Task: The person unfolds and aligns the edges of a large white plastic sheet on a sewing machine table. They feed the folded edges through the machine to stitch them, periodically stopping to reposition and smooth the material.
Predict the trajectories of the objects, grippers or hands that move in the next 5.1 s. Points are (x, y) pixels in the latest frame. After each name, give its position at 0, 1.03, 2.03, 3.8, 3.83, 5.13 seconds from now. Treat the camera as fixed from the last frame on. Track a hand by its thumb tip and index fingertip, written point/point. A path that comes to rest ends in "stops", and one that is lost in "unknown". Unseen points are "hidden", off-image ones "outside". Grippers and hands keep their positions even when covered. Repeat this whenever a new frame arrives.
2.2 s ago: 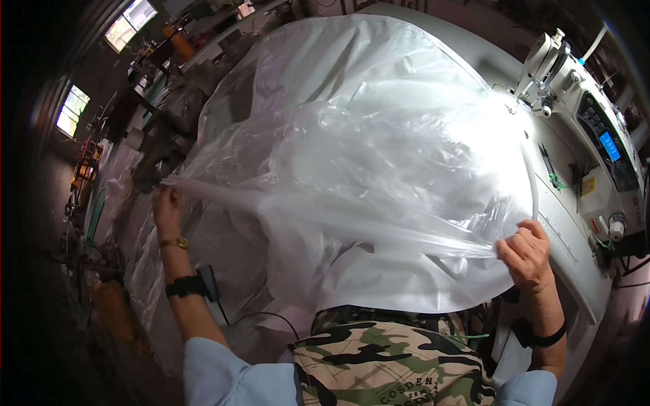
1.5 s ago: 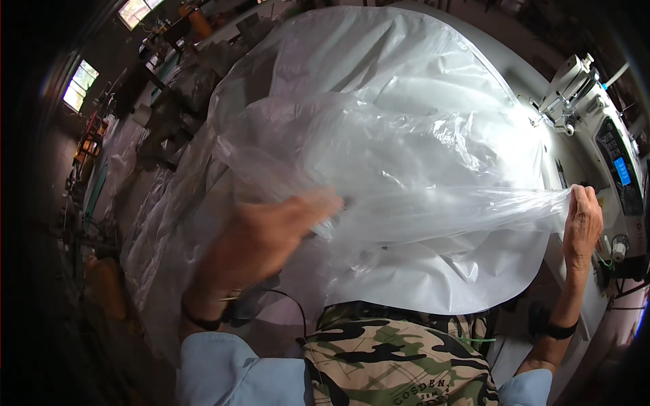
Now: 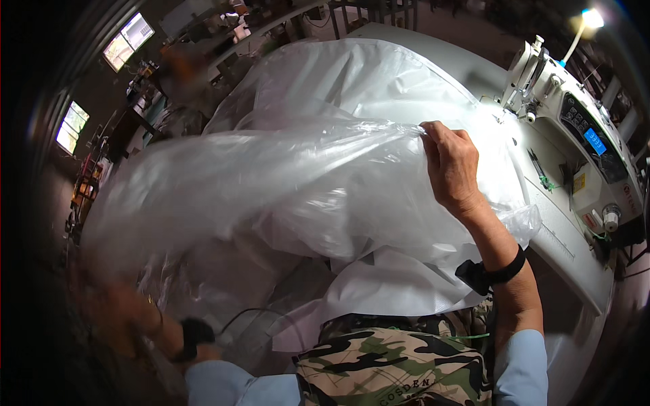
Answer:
large white woven plastic sheet: (355, 91) (355, 91) (355, 91) (357, 112) (360, 111) (371, 173)
clear plastic liner film: (295, 183) (341, 206) (339, 211) (371, 225) (373, 223) (372, 290)
left hand: (138, 237)/(132, 230) (218, 207)/(223, 209) (279, 247)/(286, 233) (317, 175)/(322, 147) (332, 175)/(336, 147) (309, 296)/(308, 299)
right hand: (421, 139)/(422, 137) (467, 220)/(466, 215) (374, 246)/(367, 235) (445, 217)/(447, 183) (458, 186)/(465, 151) (391, 287)/(395, 273)

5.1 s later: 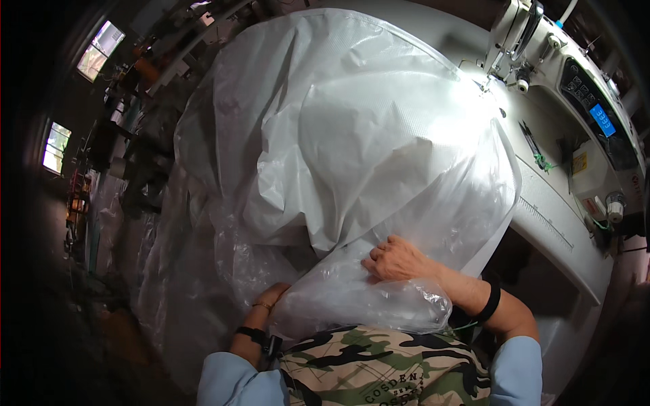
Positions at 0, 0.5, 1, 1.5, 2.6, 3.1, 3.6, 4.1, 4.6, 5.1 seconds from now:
large white woven plastic sheet: (345, 152) (352, 135) (326, 85) (385, 127) (410, 119) (381, 128) (396, 130) (415, 131) (419, 130) (405, 127)
clear plastic liner film: (350, 284) (381, 273) (372, 226) (411, 200) (451, 201) (453, 213) (422, 216) (414, 217) (419, 208) (384, 214)
left hand: (294, 287)/(294, 288) (348, 223)/(345, 218) (173, 91)/(177, 79) (244, 270)/(221, 272) (400, 189)/(401, 194) (412, 221)/(410, 221) (407, 205)/(407, 223) (402, 197)/(410, 218) (418, 221)/(418, 214) (402, 204)/(401, 205)
right hand: (370, 281)/(374, 265) (369, 273)/(371, 260) (358, 257)/(360, 253) (288, 255)/(286, 251) (451, 251)/(452, 244) (380, 306)/(385, 300) (334, 329)/(336, 312) (311, 330)/(325, 321) (300, 322)/(314, 315) (382, 224)/(399, 185)

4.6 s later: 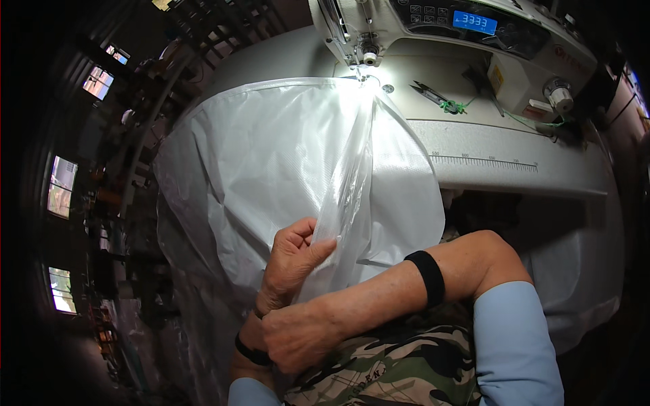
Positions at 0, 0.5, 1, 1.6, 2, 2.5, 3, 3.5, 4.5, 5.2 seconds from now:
large white woven plastic sheet: (279, 173) (266, 178) (264, 184) (264, 181) (267, 177) (257, 188) (280, 175) (275, 138) (251, 167) (255, 179)
clear plastic liner film: (340, 223) (315, 244) (316, 259) (318, 261) (329, 302) (328, 318) (322, 322) hidden hidden hidden
left hand: (334, 238)/(339, 230) (312, 232)/(314, 233) (316, 232)/(316, 231) (314, 229)/(306, 237) (351, 240)/(342, 247) (347, 244)/(344, 247) (328, 238)/(336, 242) (264, 170)/(262, 170) (324, 260)/(327, 251) (324, 256)/(325, 244)
right hand: (295, 357)/(304, 347) (328, 249)/(325, 210) (329, 241)/(320, 246) (372, 214)/(383, 163) (419, 227)/(422, 228) (350, 272)/(361, 271) (321, 284)/(337, 276) (283, 212)/(272, 196) (291, 229)/(283, 223) (353, 185)/(348, 178)

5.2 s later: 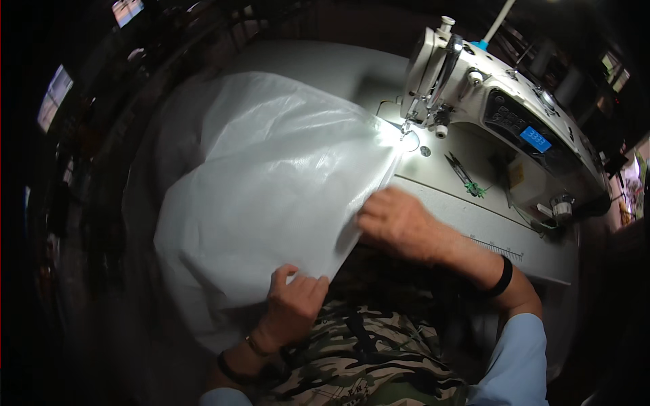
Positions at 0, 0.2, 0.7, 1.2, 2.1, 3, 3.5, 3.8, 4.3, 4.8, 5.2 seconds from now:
large white woven plastic sheet: (269, 193) (266, 205) (261, 206) (265, 197) (261, 208) (280, 194) (260, 189) (263, 187) (270, 187) (275, 189) (280, 196)
left hand: (321, 292)/(325, 281) (322, 290)/(326, 278) (319, 290)/(328, 265) (326, 273)/(323, 265) (315, 275)/(328, 251) (336, 275)/(341, 253) (326, 286)/(334, 262) (330, 288)/(338, 265) (332, 290)/(343, 267) (335, 292)/(347, 271) (382, 305)/(396, 282)
right hand: (371, 234)/(368, 226) (373, 217)/(370, 209) (365, 206)/(368, 200) (374, 204)/(376, 198) (393, 174)/(403, 162) (400, 175)/(411, 166) (393, 177)/(401, 167) (395, 168)/(397, 163) (399, 165)/(418, 146) (397, 168)/(414, 153) (407, 169)/(418, 150)

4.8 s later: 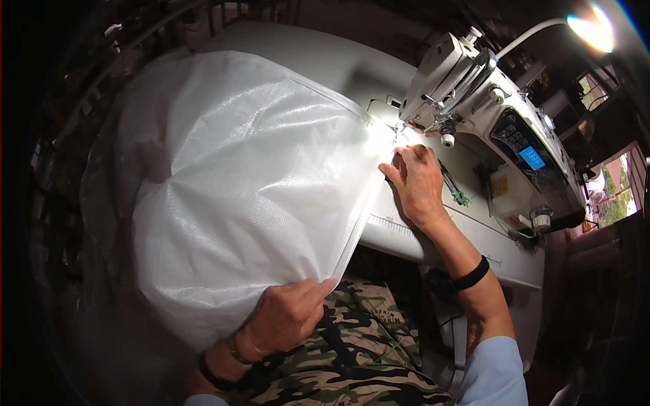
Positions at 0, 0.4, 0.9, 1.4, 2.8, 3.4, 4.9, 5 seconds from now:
large white woven plastic sheet: (249, 188) (253, 196) (264, 199) (259, 203) (249, 205) (241, 198) (236, 168) (222, 170)
left hand: (320, 305)/(333, 282) (370, 316)/(384, 291) (405, 312)/(415, 293) (387, 311)/(398, 291) (340, 296)/(346, 278) (333, 274)/(340, 257) (374, 168)/(370, 166) (374, 162)/(371, 159)
right hand: (381, 170)/(400, 156) (392, 172)/(404, 153) (400, 173)/(405, 151) (398, 172)/(407, 149) (371, 175)/(380, 155) (367, 171)/(378, 152) (382, 179)/(381, 155) (384, 175)/(384, 151)

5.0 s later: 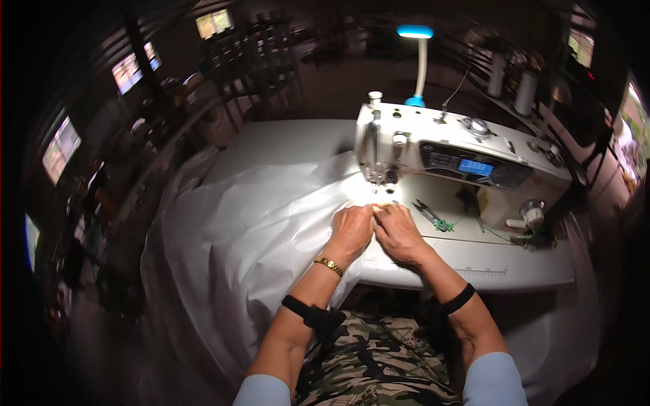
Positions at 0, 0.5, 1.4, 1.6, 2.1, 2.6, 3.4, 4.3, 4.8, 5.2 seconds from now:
large white woven plastic sheet: (259, 244) (250, 269) (283, 247) (282, 243) (281, 253) (268, 276) (267, 285) (295, 285) (295, 289) (297, 281)
clear plastic liner film: hidden hidden hidden hidden hidden (305, 334) (317, 353) (343, 344) (350, 346) (343, 343)
left hand: (369, 219)/(367, 217) (315, 275)/(291, 248) (277, 248)/(271, 216) (268, 243)/(262, 215) (265, 233)/(261, 211) (280, 241)/(271, 215) (276, 341)/(281, 319) (307, 353)/(306, 350) (305, 334)/(293, 318) (307, 318)/(290, 298)
right hand: (377, 227)/(374, 208) (389, 228)/(385, 203) (390, 283)/(398, 260) (382, 281)/(391, 260) (396, 283)/(403, 267) (331, 323)/(323, 316) (355, 362)/(353, 358) (379, 350)/(384, 341) (386, 323)/(392, 311) (371, 334)/(371, 334)

